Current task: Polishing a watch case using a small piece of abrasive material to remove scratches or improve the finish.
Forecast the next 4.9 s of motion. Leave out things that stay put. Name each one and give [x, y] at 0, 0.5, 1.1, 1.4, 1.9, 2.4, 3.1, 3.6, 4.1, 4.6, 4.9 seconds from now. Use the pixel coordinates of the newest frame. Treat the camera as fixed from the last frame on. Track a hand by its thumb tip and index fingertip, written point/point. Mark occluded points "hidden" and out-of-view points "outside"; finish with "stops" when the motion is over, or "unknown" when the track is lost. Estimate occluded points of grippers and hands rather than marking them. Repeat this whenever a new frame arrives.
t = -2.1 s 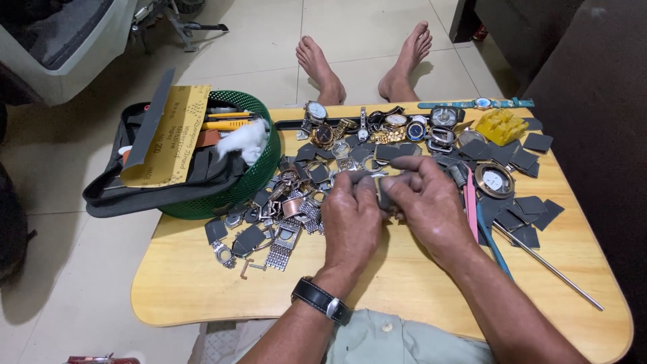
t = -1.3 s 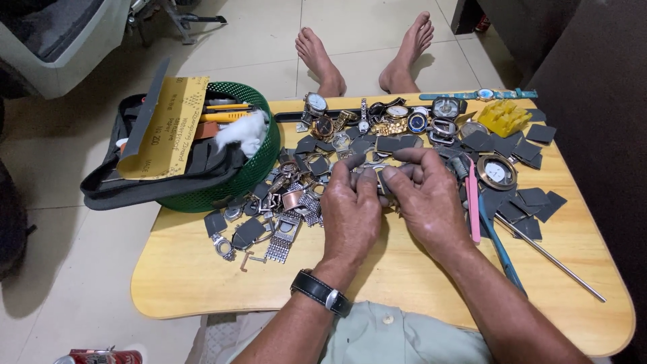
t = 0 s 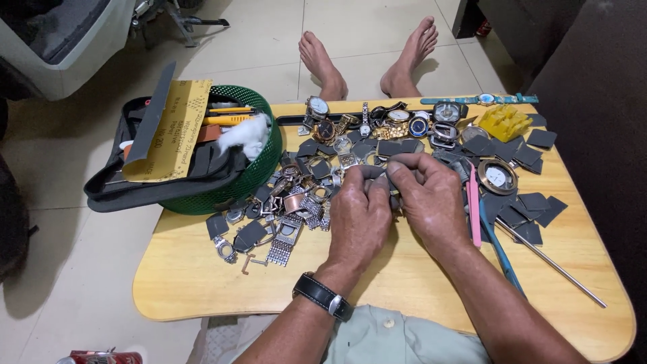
left hand: [375, 182]/[383, 173] [374, 183]/[384, 177] [382, 185]/[395, 185] [375, 183]/[387, 181] [378, 184]/[375, 160] [367, 179]/[367, 158] [376, 182]/[386, 174] [370, 179]/[373, 165] [376, 180]/[384, 179] [375, 182]/[380, 174] [380, 183]/[390, 178]
right hand: [393, 169]/[391, 160] [396, 166]/[403, 153] [396, 159]/[402, 152] [391, 169]/[398, 160] [391, 163]/[403, 153] [383, 172]/[394, 159] [394, 172]/[403, 157] [392, 174]/[399, 158] [402, 162]/[411, 154] [400, 165]/[400, 159] [395, 166]/[402, 155]

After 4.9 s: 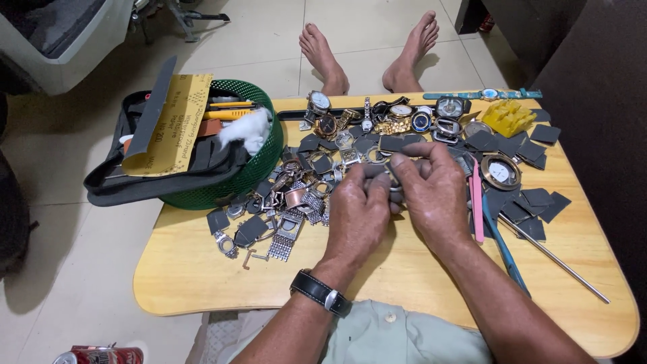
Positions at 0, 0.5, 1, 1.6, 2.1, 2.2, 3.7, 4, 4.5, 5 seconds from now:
left hand: [382, 178]/[392, 173] [379, 177]/[387, 173] [375, 180]/[380, 171] [377, 179]/[384, 165] [382, 178]/[388, 168] [383, 177]/[390, 170] [375, 176]/[386, 181] [377, 176]/[389, 173] [371, 172]/[376, 158] [368, 173]/[379, 167]
right hand: [397, 162]/[405, 150] [402, 159]/[408, 150] [400, 160]/[406, 152] [417, 156]/[420, 146] [406, 161]/[423, 144] [399, 162]/[414, 146] [392, 168]/[388, 160] [401, 163]/[403, 150] [395, 170]/[405, 149] [396, 168]/[406, 148]

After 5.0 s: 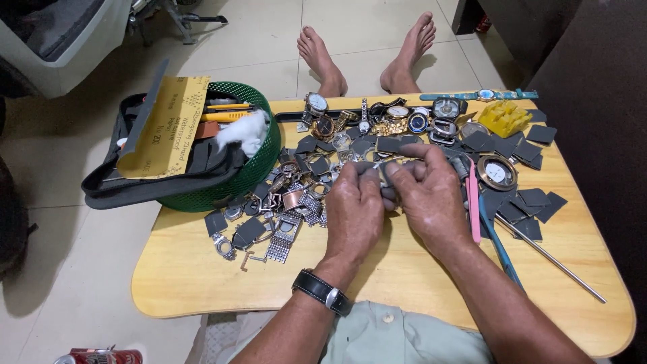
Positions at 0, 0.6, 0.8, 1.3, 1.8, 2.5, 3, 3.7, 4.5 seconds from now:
silver metal watch case: [381, 177] [381, 179] [391, 180] [385, 175] [387, 179] [395, 189] [394, 188] [396, 185] [387, 177]
left hand: [368, 174]/[379, 168] [373, 179]/[383, 172] [377, 179]/[387, 173] [374, 180]/[383, 174] [375, 180]/[384, 174] [390, 186]/[394, 187] [378, 184]/[386, 182] [386, 182]/[394, 179] [379, 179]/[384, 173]
right hand: [395, 169]/[405, 149] [397, 169]/[400, 153] [402, 162]/[406, 149] [398, 171]/[392, 159] [392, 169]/[399, 158] [390, 165]/[397, 157] [392, 172]/[391, 167] [395, 163]/[408, 165] [393, 166]/[408, 166]

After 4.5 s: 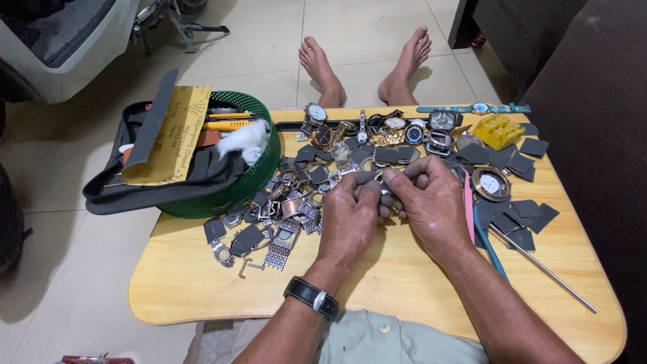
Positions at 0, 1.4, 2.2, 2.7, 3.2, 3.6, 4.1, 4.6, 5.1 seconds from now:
left hand: [375, 186]/[380, 180] [375, 191]/[383, 185] [377, 190]/[385, 184] [382, 192]/[392, 185] [377, 190]/[384, 183] [378, 190]/[386, 183] [375, 188]/[384, 181] [378, 191]/[387, 185] [380, 190]/[389, 185]
right hand: [389, 173]/[403, 173] [397, 167]/[402, 161] [396, 174]/[398, 162] [399, 171]/[404, 158] [400, 172]/[406, 159] [401, 168]/[408, 155] [395, 174]/[402, 158] [400, 168]/[406, 155] [398, 170]/[408, 158]

